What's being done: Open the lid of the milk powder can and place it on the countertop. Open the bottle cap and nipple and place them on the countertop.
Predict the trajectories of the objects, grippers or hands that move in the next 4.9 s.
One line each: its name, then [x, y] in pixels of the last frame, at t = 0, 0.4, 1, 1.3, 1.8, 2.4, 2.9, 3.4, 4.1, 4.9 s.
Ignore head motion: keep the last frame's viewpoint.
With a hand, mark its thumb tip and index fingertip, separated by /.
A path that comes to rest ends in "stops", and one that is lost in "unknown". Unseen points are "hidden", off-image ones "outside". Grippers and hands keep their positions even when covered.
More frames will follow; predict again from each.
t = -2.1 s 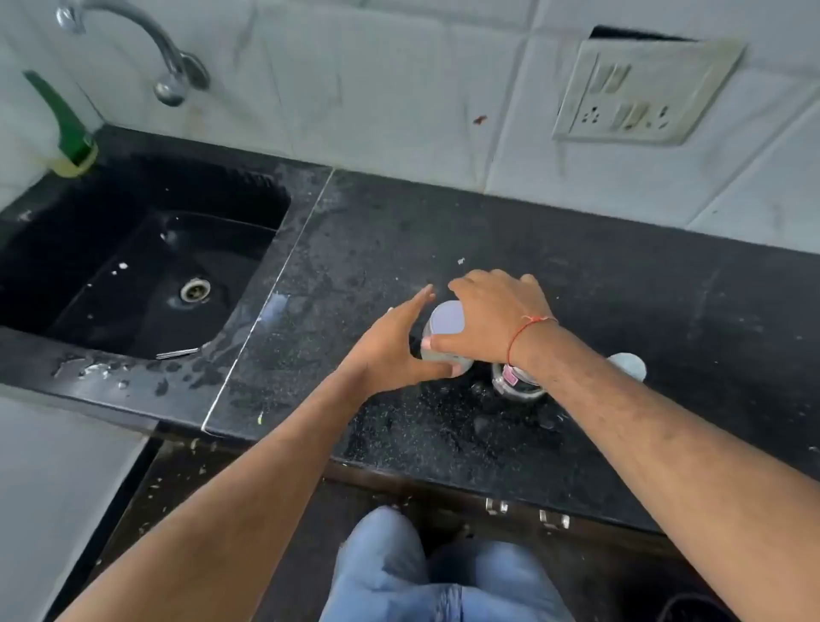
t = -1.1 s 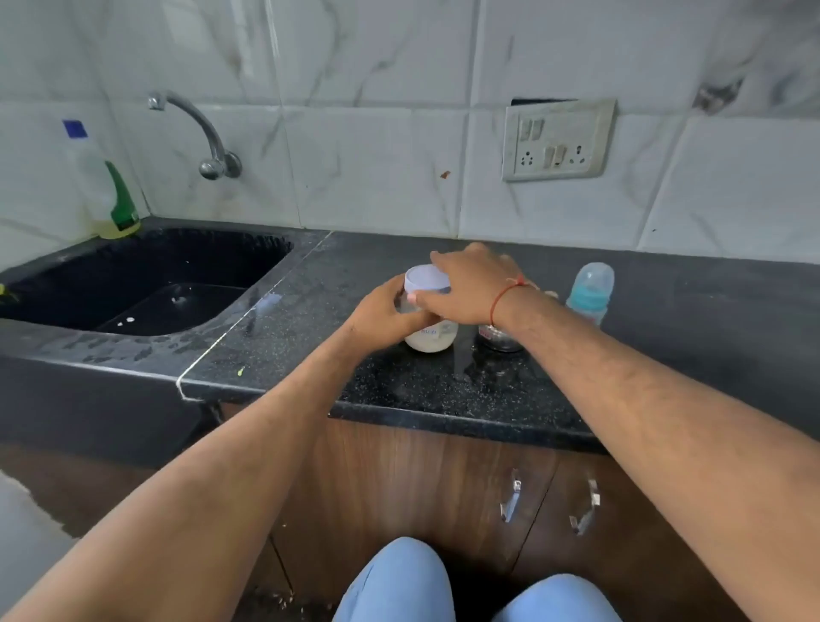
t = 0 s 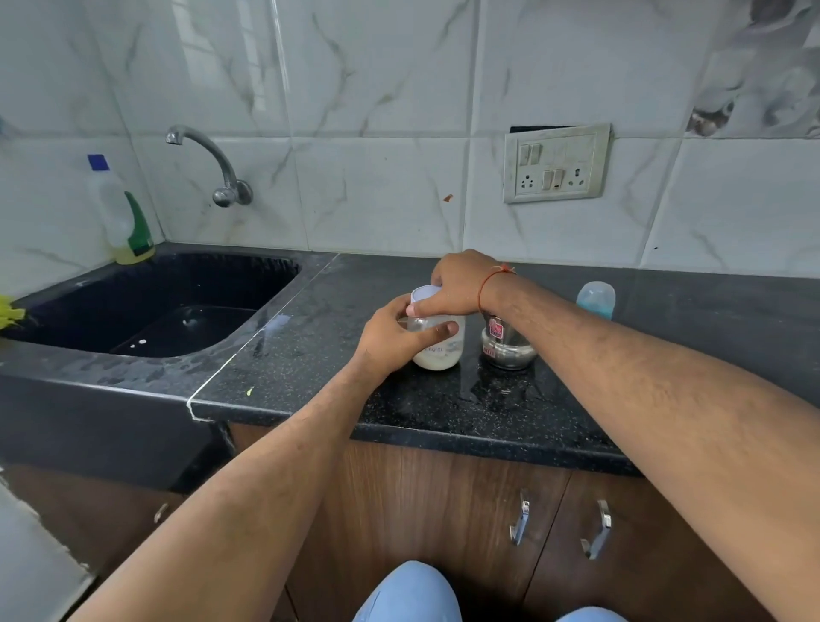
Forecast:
clear milk powder jar: [437, 337] [437, 337] [437, 337] [438, 336] [438, 335] [439, 331] [438, 327] [432, 320] stops
pale lavender jar lid: [428, 296] [428, 299] [430, 296] [431, 297] [428, 297] [434, 278] [636, 321] [663, 369] [659, 371] [654, 375]
left hand: [453, 329]/[433, 304] [453, 331]/[437, 309] [452, 334]/[440, 312] [451, 335]/[440, 312] [454, 336]/[439, 311] [452, 339]/[437, 313] [448, 338]/[437, 311] [442, 332]/[430, 302] [456, 339]/[431, 296] [510, 360]/[477, 316]
right hand: [408, 309]/[450, 308] [416, 315]/[435, 304] [423, 324]/[407, 280] [442, 326]/[415, 289] [432, 321]/[415, 290] [439, 300]/[415, 254] [630, 336]/[633, 291] [649, 385]/[677, 361] [500, 314]/[502, 269] [492, 327]/[499, 284]

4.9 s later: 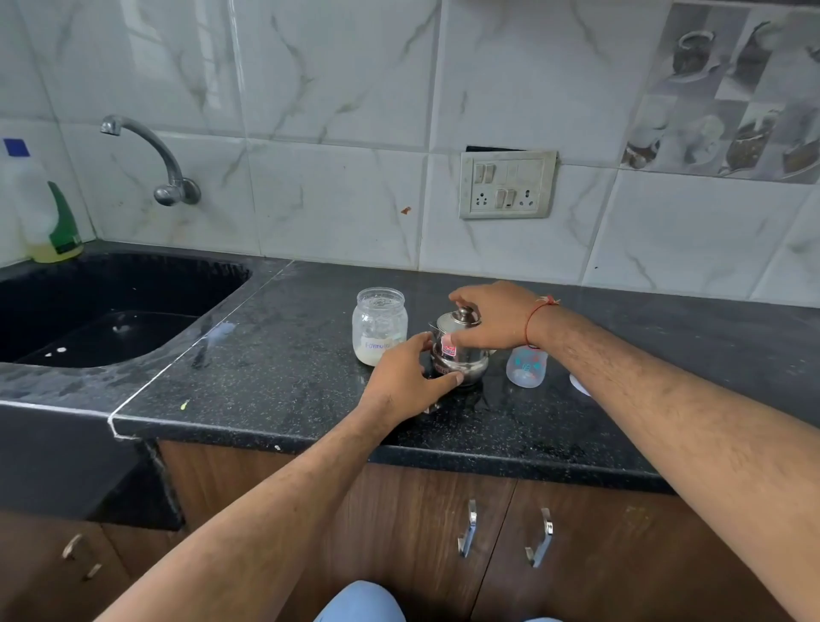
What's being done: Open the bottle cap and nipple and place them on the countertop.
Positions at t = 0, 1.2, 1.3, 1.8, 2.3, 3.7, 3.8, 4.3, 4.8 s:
printed plastic baby bottle: [527, 364] [461, 386] stops
clear bottle cap: hidden [468, 336] [465, 335] [469, 317] [544, 359] hidden hidden [537, 352] [537, 352]
left hand: [461, 371]/[430, 327] [475, 388]/[462, 362] [472, 387]/[458, 364] [471, 389]/[458, 364] [467, 389]/[456, 359] [470, 389]/[458, 363] [469, 388]/[461, 365] [467, 391]/[458, 368] [468, 390]/[460, 372]
right hand: [444, 338]/[451, 296] [454, 355]/[450, 328] [451, 355]/[445, 327] [469, 339]/[448, 315] [548, 376]/[536, 345] [438, 355]/[487, 347] [439, 356]/[468, 349] [452, 363]/[437, 343] [443, 360]/[475, 350]

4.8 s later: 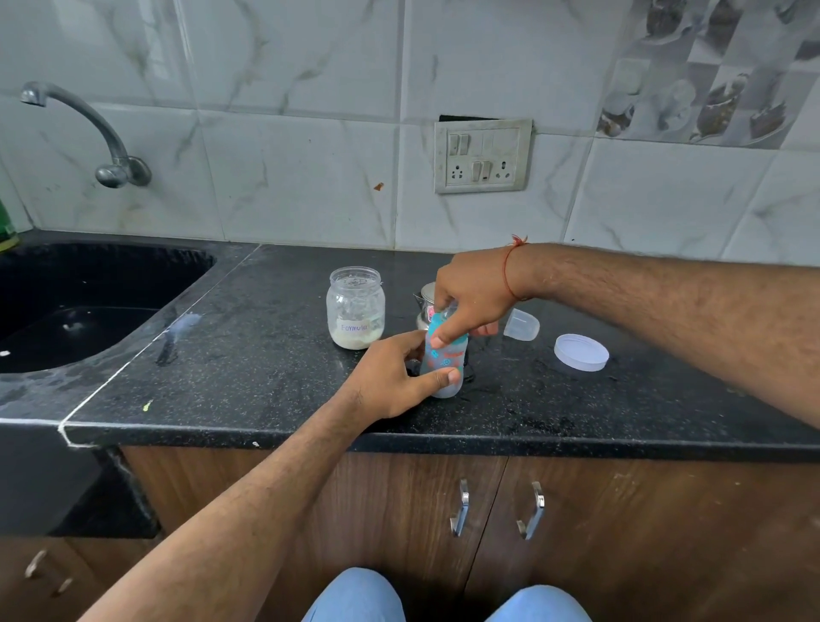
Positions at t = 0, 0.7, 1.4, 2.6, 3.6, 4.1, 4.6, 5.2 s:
bottle nipple with teal ring: [443, 324] [449, 325] [447, 323] [541, 315] [559, 331] [569, 308] [561, 330] [538, 342]
right hand: [428, 341]/[461, 329] [470, 336]/[410, 332] [455, 356]/[431, 325] [545, 336]/[496, 301] [570, 352]/[555, 324] [577, 331]/[562, 308] [563, 349]/[559, 325] [535, 362]/[530, 331]

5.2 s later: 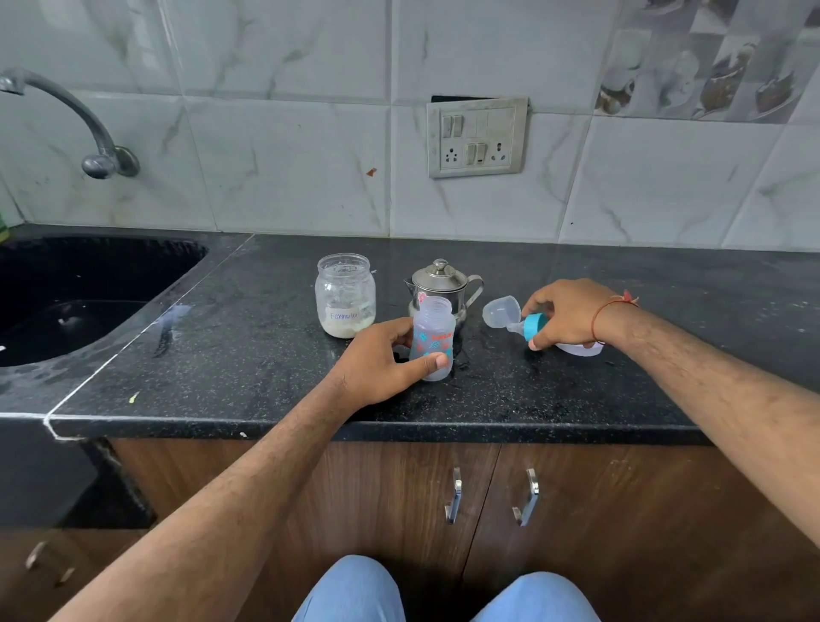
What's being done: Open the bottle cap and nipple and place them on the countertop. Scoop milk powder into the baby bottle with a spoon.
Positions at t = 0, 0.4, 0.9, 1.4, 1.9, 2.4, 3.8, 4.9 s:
clear milk powder jar: [345, 295] [345, 295] [345, 295] [348, 295] [356, 267] [364, 267] [356, 317] [359, 319]
printed plastic baby bottle: [433, 341] [432, 340] [429, 340] [428, 334] [399, 357] stops
small pale green scoop: hidden hidden hidden hidden [367, 275] hidden [358, 325] [367, 318]
left hand: [441, 357]/[436, 334] [441, 358]/[435, 332] [442, 342]/[421, 307] [374, 303]/[321, 266] [360, 305]/[344, 223] [375, 308]/[361, 223] [371, 350]/[340, 283] [379, 353]/[352, 284]
right hand: [529, 348]/[524, 316] [520, 345]/[526, 300] [451, 352]/[459, 298] [422, 321]/[433, 273] [390, 270]/[382, 267] [368, 275]/[384, 266] [377, 305]/[381, 311] [385, 311]/[374, 313]

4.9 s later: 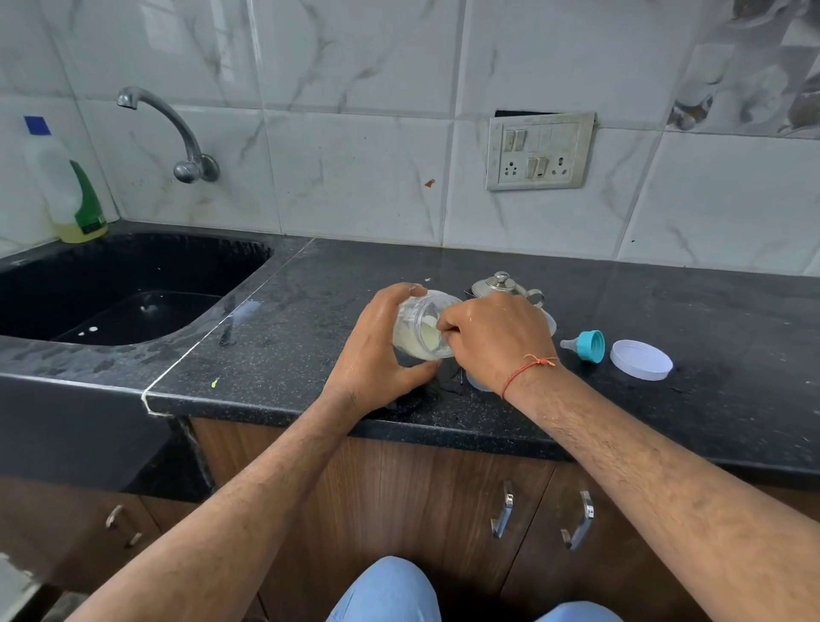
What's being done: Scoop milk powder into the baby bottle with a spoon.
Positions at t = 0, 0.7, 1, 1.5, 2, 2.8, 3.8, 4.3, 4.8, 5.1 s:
printed plastic baby bottle: [477, 382] [477, 382] [477, 382] [477, 382] [477, 382] [477, 382] [477, 382] [474, 350] stops
small pale green scoop: [432, 326] [425, 328] [425, 320] [429, 303] [451, 306] [448, 290] [493, 292] [498, 298] [497, 301] [493, 308]
left hand: [439, 360]/[418, 292] [438, 358]/[418, 292] [435, 357]/[416, 289] [437, 346]/[403, 283] [439, 349]/[405, 284] [439, 348]/[402, 287] [454, 356]/[434, 326] [484, 359]/[451, 343] [483, 360]/[451, 352] [484, 358]/[452, 351]
right hand: [449, 320]/[437, 321] [430, 333]/[429, 330] [435, 314]/[442, 311] [455, 297]/[465, 288] [477, 292]/[486, 283] [483, 293]/[493, 284] [531, 297]/[541, 290] [537, 295]/[548, 285] [534, 296]/[538, 286] [525, 302]/[522, 290]

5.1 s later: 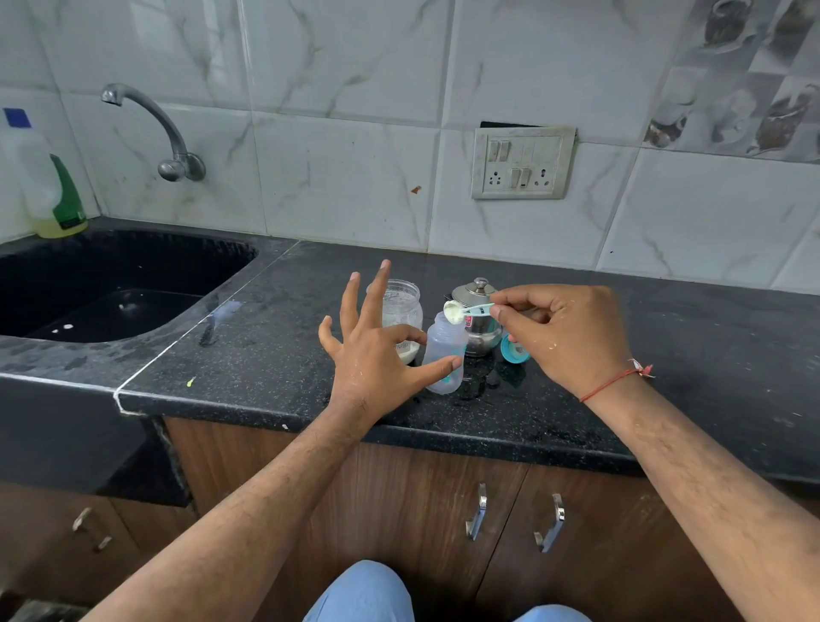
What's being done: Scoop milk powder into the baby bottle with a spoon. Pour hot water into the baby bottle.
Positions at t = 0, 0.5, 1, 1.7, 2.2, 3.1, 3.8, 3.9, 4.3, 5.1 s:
small pale green scoop: [468, 312] [459, 318] [456, 318] [459, 317] [461, 286] [396, 306] hidden hidden hidden hidden
left hand: [460, 361]/[430, 355] [461, 362]/[428, 356] [458, 361]/[428, 355] [460, 361]/[428, 355] [452, 359]/[424, 344] [396, 328]/[364, 309] [410, 324]/[395, 305] [428, 331]/[413, 303] [452, 365]/[440, 345] [458, 367]/[437, 358]
right hand: [500, 307]/[497, 296] [494, 317]/[484, 312] [493, 319]/[483, 314] [495, 317]/[485, 311] [495, 292]/[496, 283] [397, 276]/[396, 272] [527, 280]/[522, 286] [536, 284]/[531, 291] [525, 282]/[513, 300] [503, 286]/[506, 305]

